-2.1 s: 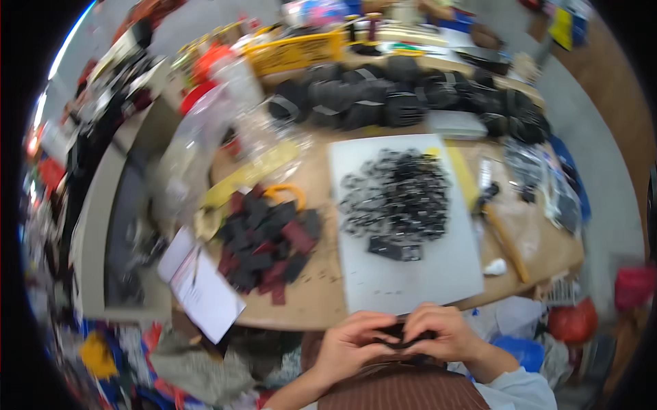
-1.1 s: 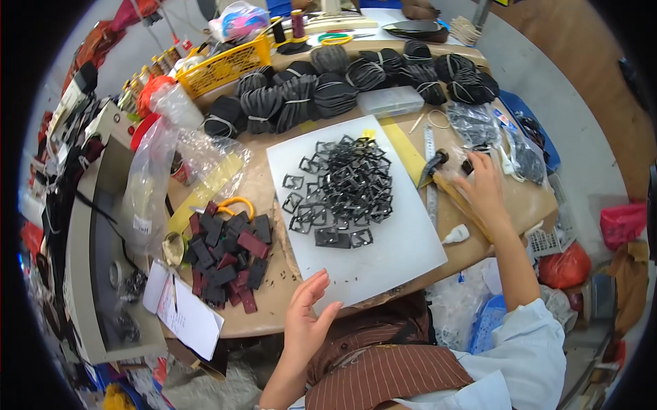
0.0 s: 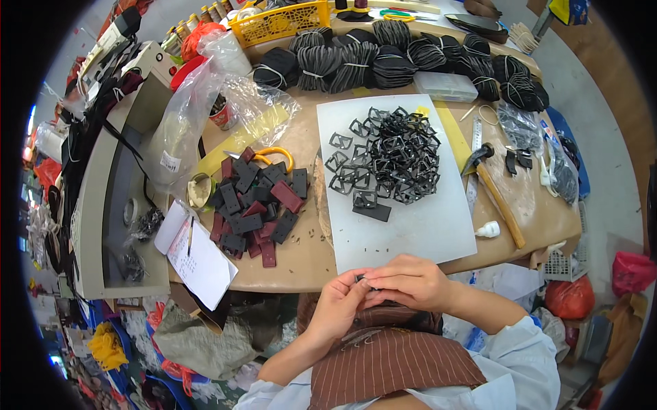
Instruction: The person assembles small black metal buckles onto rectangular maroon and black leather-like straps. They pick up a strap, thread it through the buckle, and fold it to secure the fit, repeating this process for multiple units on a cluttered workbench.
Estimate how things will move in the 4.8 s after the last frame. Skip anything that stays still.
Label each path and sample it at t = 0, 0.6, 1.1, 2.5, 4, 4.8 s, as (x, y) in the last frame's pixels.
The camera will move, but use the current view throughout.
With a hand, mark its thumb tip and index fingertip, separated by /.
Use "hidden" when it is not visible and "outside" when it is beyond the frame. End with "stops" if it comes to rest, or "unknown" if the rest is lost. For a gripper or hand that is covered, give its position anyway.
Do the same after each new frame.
black metal buckle: (366, 282) (378, 308) (386, 296) (392, 275) (393, 273) (437, 239)
black leather strap: hidden hidden hidden (378, 257) (386, 275) (439, 238)
left hand: (365, 279)/(376, 270) (364, 307)/(370, 297) (342, 270)/(338, 263) (366, 271)/(374, 255) (377, 289)/(380, 278) (399, 253)/(398, 235)
right hand: (380, 296)/(373, 283) (387, 313)/(370, 297) (395, 303)/(395, 294) (396, 276)/(392, 263) (397, 280)/(395, 265) (441, 242)/(438, 233)

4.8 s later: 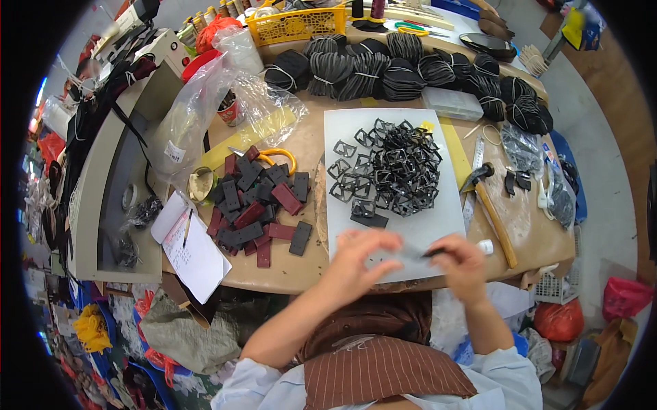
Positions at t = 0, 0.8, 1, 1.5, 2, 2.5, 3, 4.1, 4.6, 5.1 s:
black metal buckle: hidden (374, 222) (351, 257) (331, 279) (325, 323) (338, 294) (333, 297) (336, 289) (344, 280) (345, 275)
black leather strap: (246, 234) (246, 234) (246, 234) (246, 234) (246, 234) (257, 233) (250, 223) (350, 277) (356, 274) (353, 271)
left hand: (393, 264)/(394, 246) (366, 219)/(363, 230) (365, 243)/(356, 253) (363, 262)/(366, 254) (366, 310)/(367, 305) (265, 241)/(263, 229) (259, 230)/(257, 222) (365, 283)/(371, 258) (367, 287)/(366, 251) (369, 271)/(368, 261)
right hand: (435, 256)/(433, 248) (391, 242)/(392, 210) (387, 264)/(386, 237) (377, 276)/(380, 259) (381, 322)/(369, 312) (391, 293)/(388, 272) (386, 288)/(383, 274) (380, 287)/(381, 274) (378, 276)/(374, 256) (386, 267)/(385, 257)

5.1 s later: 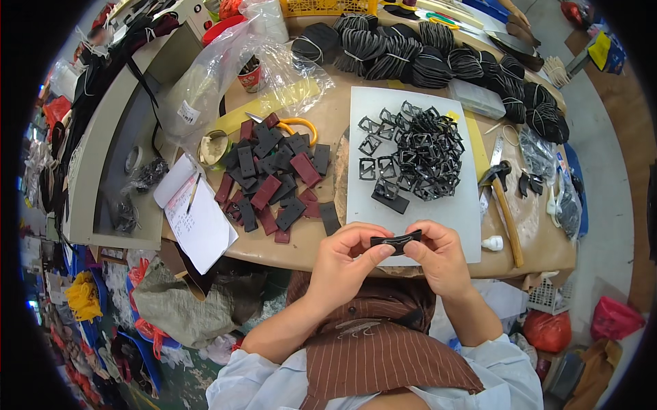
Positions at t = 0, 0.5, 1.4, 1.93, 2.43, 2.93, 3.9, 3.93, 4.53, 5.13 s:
black metal buckle: (396, 243) (427, 234) (524, 153) stops
black leather strap: (396, 242) (420, 234) (524, 153) stops
black metal buckle: (368, 169) (368, 169) (388, 220) (387, 250) (376, 275) (374, 279) (382, 248) (383, 245) (385, 250) (383, 241)
black leather strap: (291, 213) (291, 213) (291, 213) (291, 213) (291, 213) (291, 213) (374, 228) (379, 232) (383, 240) (382, 240)
left hand: (388, 251)/(388, 241) (389, 245)/(393, 235) (379, 214)/(377, 210) (386, 242)/(382, 234) (373, 274)/(370, 238) (359, 265)/(357, 248) (365, 236)/(368, 205) (366, 238)/(369, 207) (376, 251)/(382, 227) (374, 248)/(370, 221)
right hand: (407, 248)/(406, 238) (407, 249)/(408, 241) (400, 237)/(404, 202) (391, 265)/(395, 247) (390, 290)/(378, 269) (387, 284)/(387, 274) (395, 248)/(392, 237) (393, 247)/(391, 235) (393, 252)/(395, 240) (395, 246)/(393, 230)

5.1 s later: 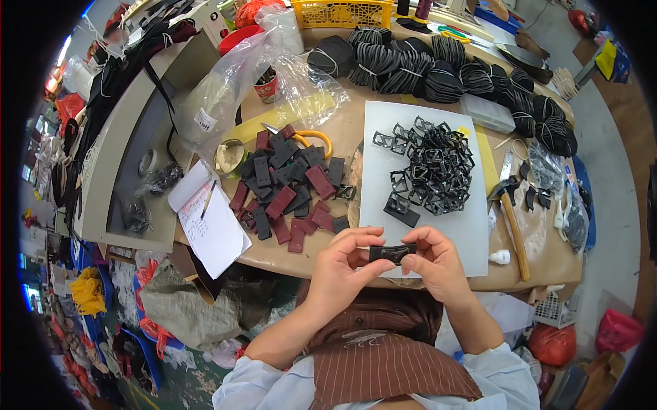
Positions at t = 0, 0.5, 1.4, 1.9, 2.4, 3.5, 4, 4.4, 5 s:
black metal buckle: (393, 253) (396, 256) (520, 173) (505, 147) stops
black leather strap: (392, 252) (396, 254) (520, 173) (505, 147) stops
black metal buckle: (346, 192) (346, 192) (346, 177) (380, 251) (389, 251) (399, 261) (392, 270) (396, 288) (393, 265)
black leather strap: hidden hidden hidden hidden hidden hidden (296, 222) (338, 223) (392, 248)
left hand: (384, 260)/(381, 234) (387, 263)/(388, 250) (349, 188)/(352, 177) (381, 246)/(382, 222) (378, 254)/(377, 244) (293, 229)/(278, 225) (301, 230)/(297, 221) (334, 227)/(339, 213) (377, 266)/(383, 236)
right hand: (405, 258)/(403, 242) (408, 255)/(407, 248) (518, 183)/(527, 167) (395, 263)/(386, 235) (382, 270)/(391, 265) (410, 272)/(409, 249) (405, 274)/(406, 255) (406, 279)/(404, 268) (404, 267)/(403, 255)

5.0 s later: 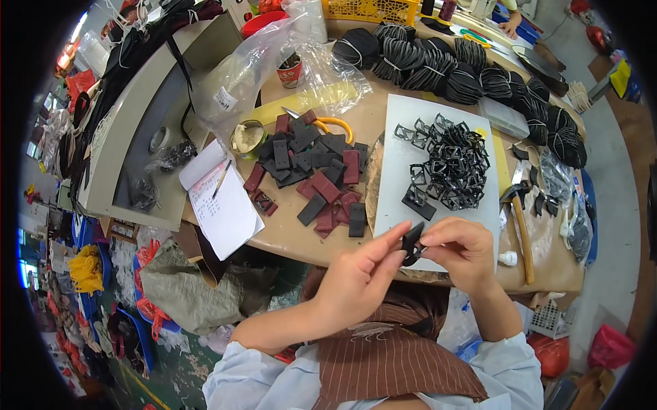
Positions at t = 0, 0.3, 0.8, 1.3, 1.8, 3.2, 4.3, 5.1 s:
black metal buckle: (413, 253) (405, 257) (406, 263) (409, 258) (414, 244) (537, 247) stops
black leather strap: (413, 237) (404, 248) (405, 257) (410, 255) (414, 243) (537, 247) stops
black metal buckle: (415, 197) (415, 197) (415, 197) (415, 197) (415, 197) (402, 188) (398, 258) (384, 311)
left hand: (397, 253)/(404, 224) (397, 253)/(405, 229) (396, 259)/(408, 241) (411, 271)/(416, 236) (410, 253)/(408, 233) (404, 188)/(393, 170) (398, 262)/(389, 238) (384, 305)/(388, 273)
right hand: (422, 256)/(424, 244) (414, 259)/(415, 246) (416, 268)/(420, 258) (420, 257)/(422, 241) (426, 252)/(427, 233) (471, 225)/(480, 202) (399, 281)/(407, 270) (395, 322)/(386, 306)

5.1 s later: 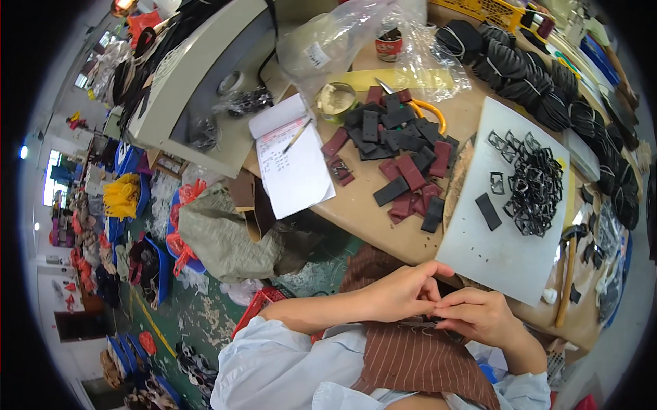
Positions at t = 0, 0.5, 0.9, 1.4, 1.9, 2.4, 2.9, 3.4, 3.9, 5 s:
black metal buckle: (435, 314) (476, 276) (496, 282) (497, 273) (490, 278) (489, 267) (494, 276) (501, 274) (601, 252) (581, 215)
black leather strap: (390, 191) (400, 181) (488, 249) (488, 261) (486, 271) (485, 265) (491, 272) (497, 270) (600, 252) (581, 215)
black metal buckle: (497, 182) (497, 182) (497, 182) (497, 182) (497, 182) (497, 182) (497, 182) (497, 182) (497, 181) (464, 282)
left hand: (436, 308)/(448, 276) (404, 195)/(403, 177) (475, 252)/(490, 239) (470, 272)/(484, 245) (468, 285)/(483, 263) (464, 264)/(475, 239) (474, 278)/(477, 268) (473, 268)/(476, 258) (489, 189)/(496, 170) (461, 278)/(464, 244)
right hand: (440, 327)/(440, 310) (482, 290)/(492, 270) (488, 288)/(500, 279) (486, 277)/(492, 267) (480, 282)/(489, 266) (488, 273)/(491, 257) (490, 281)/(490, 270) (482, 284)/(485, 273) (587, 254)/(601, 246) (468, 289)/(477, 272)

